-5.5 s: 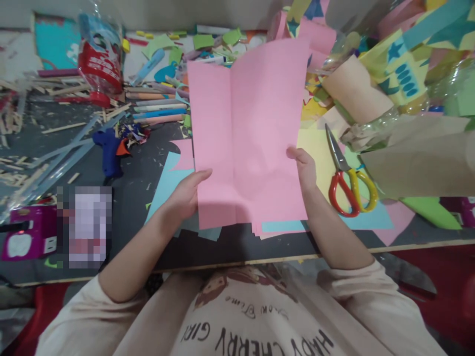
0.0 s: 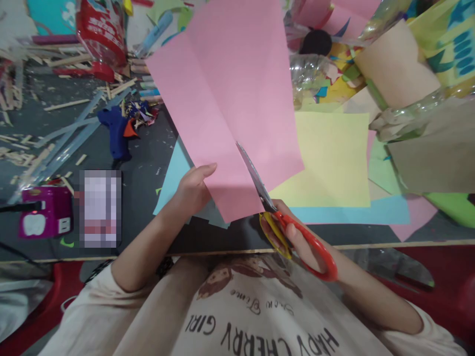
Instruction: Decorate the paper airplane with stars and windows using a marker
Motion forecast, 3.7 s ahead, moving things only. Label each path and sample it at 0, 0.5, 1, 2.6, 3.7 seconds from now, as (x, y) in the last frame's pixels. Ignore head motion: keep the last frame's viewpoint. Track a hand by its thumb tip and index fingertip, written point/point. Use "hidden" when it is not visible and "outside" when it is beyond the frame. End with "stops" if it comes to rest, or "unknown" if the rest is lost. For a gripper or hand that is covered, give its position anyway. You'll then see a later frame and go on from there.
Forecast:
large pink paper sheet: (232, 104) (233, 100) (249, 122) (251, 113) (235, 112)
left hand: (220, 163)/(228, 165) (221, 163)/(225, 165) (211, 156)/(222, 154) (243, 178)/(237, 150) (233, 173)/(218, 133)

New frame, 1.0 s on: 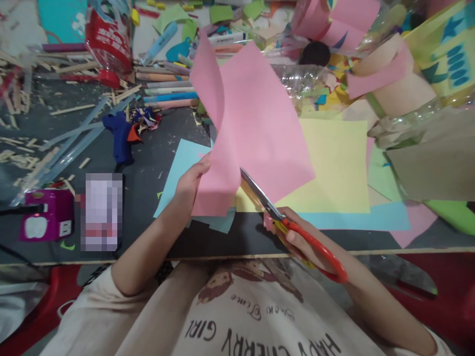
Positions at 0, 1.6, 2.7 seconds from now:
large pink paper sheet: (251, 129) (253, 119) (237, 118)
left hand: (213, 161)/(224, 159) (245, 183)/(238, 155) (234, 178)/(220, 138)

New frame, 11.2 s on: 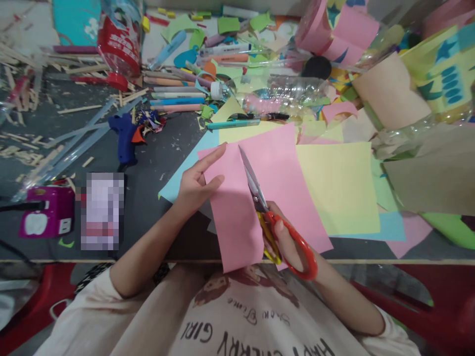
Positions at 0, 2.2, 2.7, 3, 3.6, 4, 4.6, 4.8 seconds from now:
large pink paper sheet: (269, 193) (284, 198) (284, 198) (284, 198) (284, 199) (287, 202) (310, 202) (284, 175)
narrow pink paper strip: hidden (226, 176) (213, 169) (213, 170) (213, 170) (213, 170) (206, 179) (197, 183)
red and yellow scissors: (269, 216) hidden (358, 183) stops
left hand: (228, 174)/(227, 149) (245, 192)/(241, 160) (221, 175)/(223, 148) (219, 167)/(225, 150) (218, 166)/(222, 149) (219, 166)/(221, 149) (232, 185)/(225, 141) (221, 172)/(211, 132)

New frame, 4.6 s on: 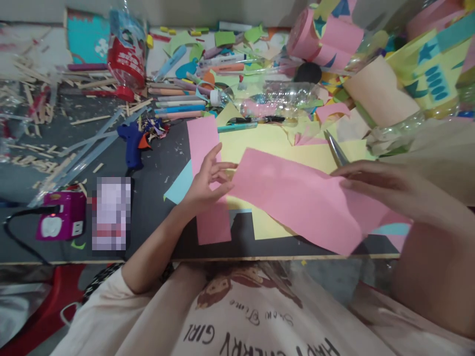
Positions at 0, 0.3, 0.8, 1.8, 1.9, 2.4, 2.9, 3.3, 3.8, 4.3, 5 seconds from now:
large pink paper sheet: (308, 198) (282, 174) (270, 170) (290, 184) (291, 183) (288, 183) (283, 171) (284, 170) (285, 170) (284, 169) (290, 167)
clear plastic bottle with white cap: (269, 100) (269, 100) (264, 116) (254, 151) (252, 152) (247, 152) (245, 141) (246, 155) (248, 150) stops
left hand: (233, 185)/(225, 144) (223, 173)/(212, 136) (214, 168)/(213, 142) (235, 168)/(237, 142) (235, 168)/(241, 146) (229, 173)/(236, 141) (240, 183)/(233, 144) (239, 184)/(243, 143) (239, 178)/(243, 142) (240, 178)/(246, 144) (248, 182)/(249, 141)
right hand: (334, 181)/(329, 182) (301, 134)/(296, 130) unknown

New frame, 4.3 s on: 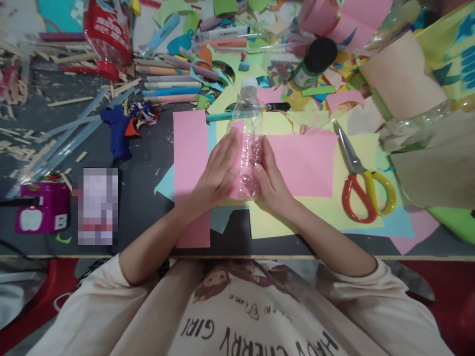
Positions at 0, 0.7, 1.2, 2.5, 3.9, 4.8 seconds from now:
large pink paper sheet: (286, 165) (292, 162) (292, 162) (293, 162) (244, 167) (244, 166)
clear plastic bottle with white cap: (246, 142) (247, 142) (245, 142) (244, 142) (229, 145) (230, 146)
left hand: (237, 173)/(245, 135) (245, 178)/(248, 132) (245, 182)/(246, 132) (243, 183)/(249, 147) (227, 159)/(234, 138) (224, 155)/(235, 142)
right hand: (253, 170)/(262, 133) (252, 170)/(235, 148) (252, 169)/(236, 140) (253, 168)/(239, 143) (236, 191)/(236, 155) (239, 189)/(247, 143)

